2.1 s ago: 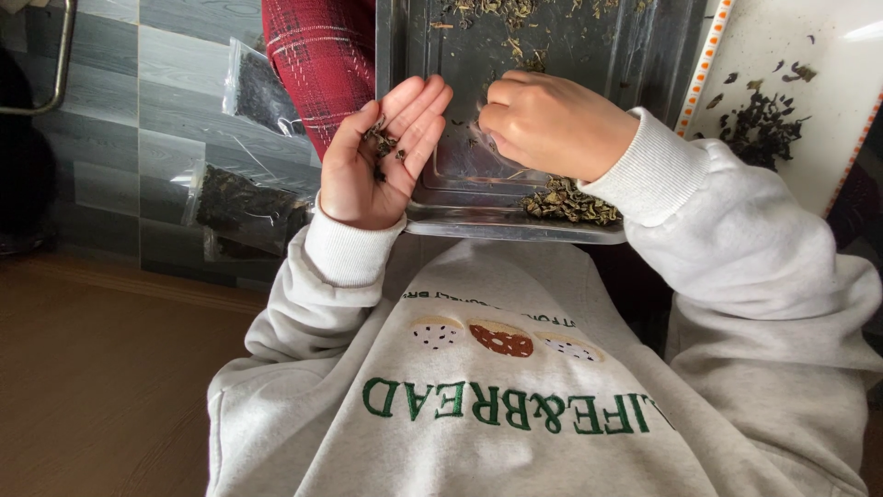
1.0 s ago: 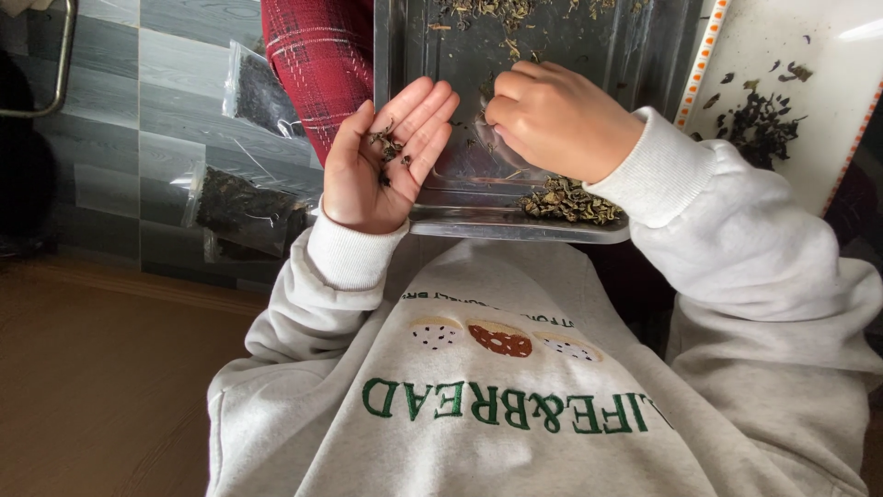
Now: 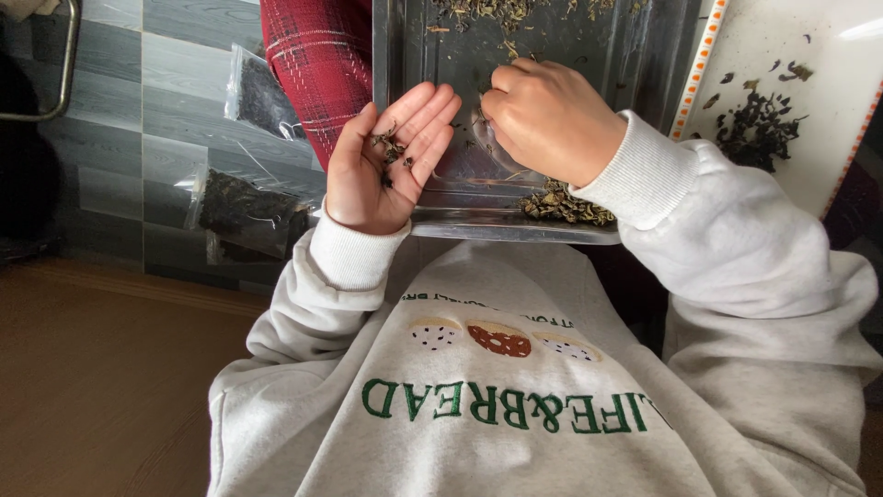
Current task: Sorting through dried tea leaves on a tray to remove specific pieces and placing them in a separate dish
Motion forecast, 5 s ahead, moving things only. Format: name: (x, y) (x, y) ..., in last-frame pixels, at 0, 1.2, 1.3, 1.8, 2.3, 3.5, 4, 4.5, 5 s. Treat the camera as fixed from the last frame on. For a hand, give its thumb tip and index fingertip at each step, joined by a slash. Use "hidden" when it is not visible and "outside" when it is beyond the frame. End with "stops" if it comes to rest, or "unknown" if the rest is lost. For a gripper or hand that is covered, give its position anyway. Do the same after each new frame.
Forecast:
handful of dark tea leaf pieces: (390, 150) (408, 144) (408, 142) (416, 142) (404, 143) (426, 142) (428, 143) (426, 142) (423, 139)
left hand: (371, 106)/(430, 90) (413, 114)/(444, 83) (410, 106)/(445, 82) (401, 91)/(458, 79) (389, 94)/(440, 80) (417, 96)/(457, 87) (419, 100)/(459, 90) (420, 102)/(456, 95) (412, 97)/(445, 93)
right hand: (498, 108)/(510, 119) (516, 120)/(510, 126) (517, 118)/(511, 122) (490, 125)/(494, 118) (523, 123)/(527, 114) (558, 117)/(556, 111) (533, 139)/(539, 139) (512, 94)/(508, 90) (513, 115)/(515, 103)

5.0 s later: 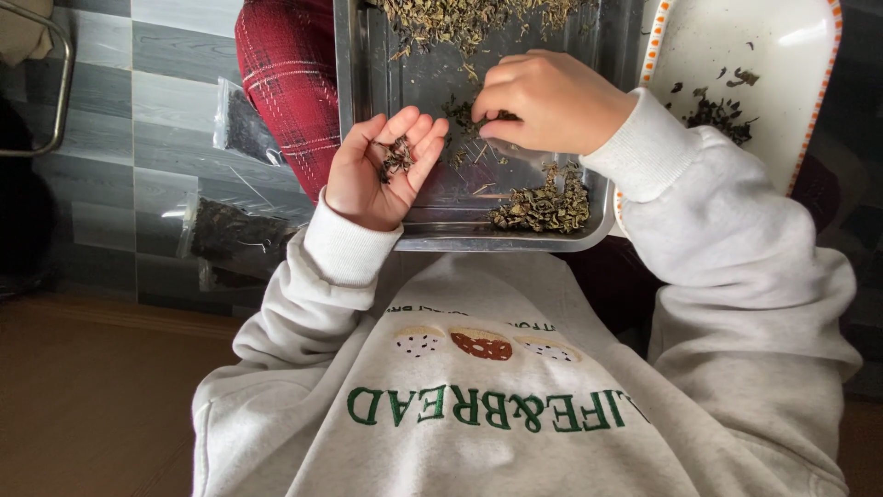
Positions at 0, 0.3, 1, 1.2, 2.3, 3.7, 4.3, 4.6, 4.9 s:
handful of dark tea leaf pieces: (396, 157) (398, 158) (405, 167) (371, 162) (426, 171) (406, 161) (369, 159) (377, 158) (425, 169)
left hand: (383, 119)/(415, 114) (386, 119)/(425, 108) (390, 125)/(425, 126) (351, 116)/(372, 122) (419, 131)/(442, 136) (394, 126)/(437, 113) (351, 121)/(386, 106) (362, 122)/(400, 109) (415, 130)/(457, 127)
right hand: (480, 131)/(481, 120) (484, 121)/(480, 106) (495, 109)/(495, 105) (504, 126)/(505, 121) (454, 153)/(428, 149) (495, 65)/(490, 70) (501, 97)/(510, 97) (507, 89)/(508, 94) (445, 160)/(446, 154)

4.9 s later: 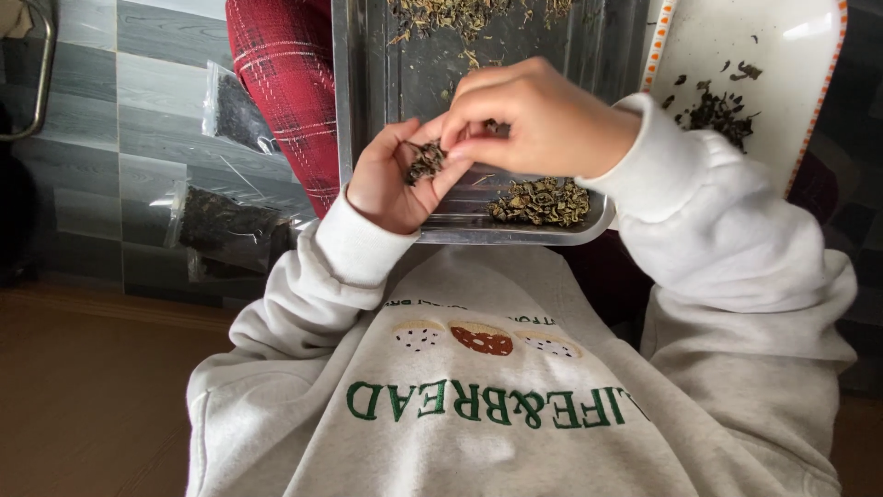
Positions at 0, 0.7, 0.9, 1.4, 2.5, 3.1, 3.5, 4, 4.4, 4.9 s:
handful of dark tea leaf pieces: (425, 162) (376, 149) (376, 149) (434, 166) (381, 152) (381, 151) (381, 149) (383, 149) (383, 149) (413, 156)
left hand: (416, 120)/(459, 119) (359, 111)/(393, 101) (359, 110)/(395, 101) (425, 125)/(467, 125) (361, 113)/(403, 102) (361, 112)/(404, 103) (362, 111)/(404, 100) (363, 110)/(405, 101) (363, 110)/(405, 101) (401, 119)/(440, 111)
right hand: (447, 152)/(450, 146) (522, 97)/(523, 97) (519, 112)/(519, 118) (476, 141)/(460, 138) (494, 109)/(497, 120) (501, 112)/(509, 120) (519, 112)/(521, 119) (498, 111)/(501, 119) (495, 120)/(504, 124) (428, 129)/(433, 126)

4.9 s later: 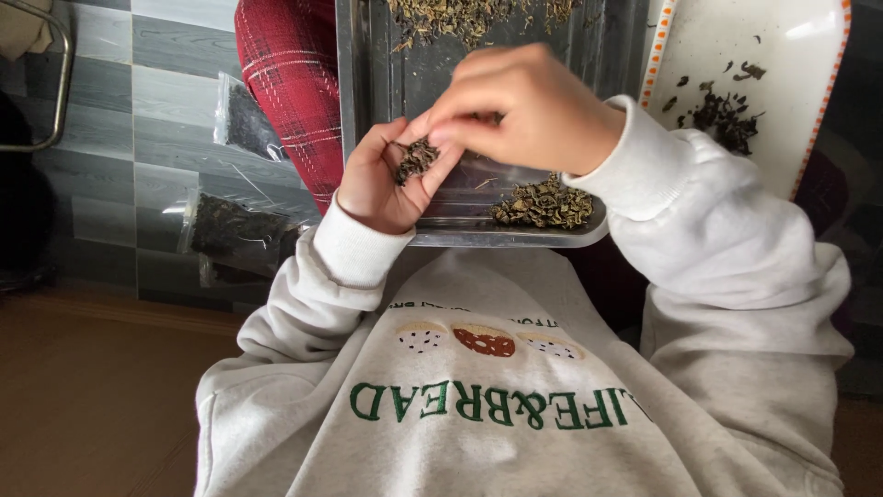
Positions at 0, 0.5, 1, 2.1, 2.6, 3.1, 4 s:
handful of dark tea leaf pieces: (415, 159) (393, 157) (417, 165) (305, 140) (352, 150) (368, 157) (372, 154)
left hand: (403, 122)/(442, 114) (378, 120)/(419, 107) (407, 127)/(446, 118) (276, 108)/(296, 82) (329, 115)/(364, 92) (349, 119)/(389, 102) (352, 118)/(388, 98)
right hand: (428, 132)/(433, 129) (483, 130)/(493, 136) (467, 138)/(475, 135) (532, 84)/(522, 89) (487, 108)/(490, 109) (448, 83)/(459, 66) (442, 197)/(446, 197)

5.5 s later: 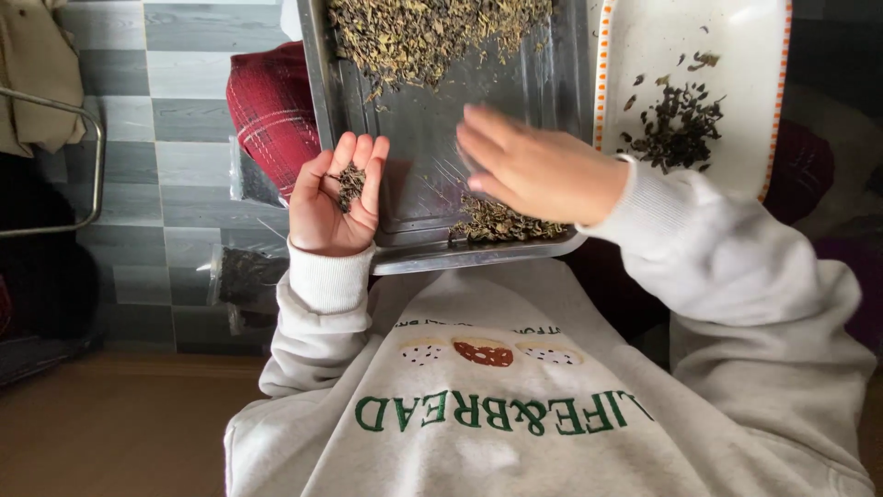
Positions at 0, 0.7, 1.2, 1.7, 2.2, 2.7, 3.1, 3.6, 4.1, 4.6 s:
handful of dark tea leaf pieces: (349, 185) (347, 152) hidden hidden hidden hidden hidden hidden hidden hidden
small bunch of green tea leaves: hidden hidden hidden hidden hidden hidden (435, 68) (443, 132) stops
left hand: (326, 156)/(351, 137) (330, 114)/(365, 99) outside/(746, 3) outside (468, 38)/outside outside (473, 117)/(473, 109) (449, 125)/(456, 109) (429, 131)/(432, 115) (473, 176)/(475, 173)
right hand: (469, 191)/(462, 139) (463, 289)/(461, 204) (493, 219)/(488, 189) (518, 191)/(539, 202) (504, 192)/(511, 197) (504, 192)/(509, 196) (531, 202)/(532, 201) (503, 132)/(495, 126) (466, 137)/(475, 138) (488, 131)/(483, 123)

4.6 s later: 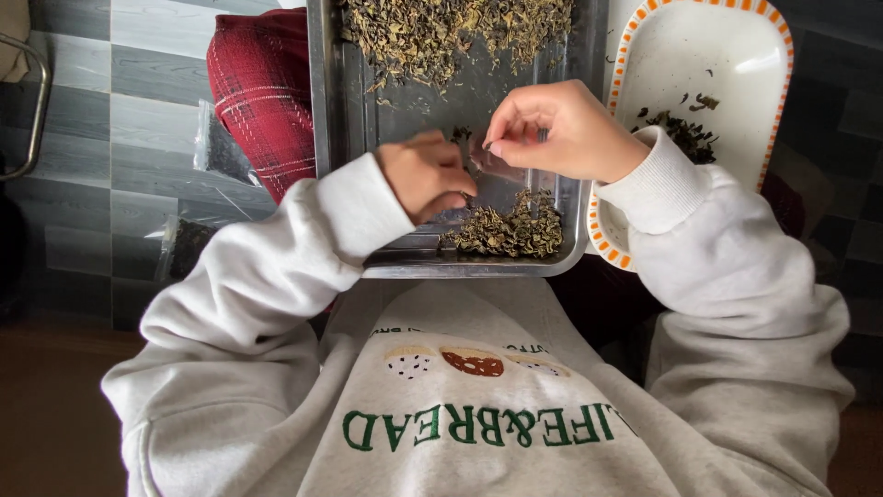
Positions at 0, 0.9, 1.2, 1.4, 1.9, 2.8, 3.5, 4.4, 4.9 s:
few dark tea leaf pieces: hidden (434, 139) (426, 139) (402, 142) hidden hidden (362, 127) (353, 155) (381, 168)
left hand: (468, 195)/(471, 192) (426, 148)/(433, 138) (419, 135)/(449, 135) (410, 117)/(454, 119) (438, 157)/(432, 80) (433, 121)/(445, 87) (352, 87)/(381, 95) (352, 123)/(381, 114) (372, 131)/(407, 126)
right hand: (493, 156)/(489, 148) (472, 189)/(474, 181) (476, 184)/(477, 186) (477, 183)/(480, 183) (473, 193)/(483, 189) (464, 169)/(470, 157) (455, 84)/(457, 82) (467, 155)/(469, 153) (436, 124)/(454, 113)

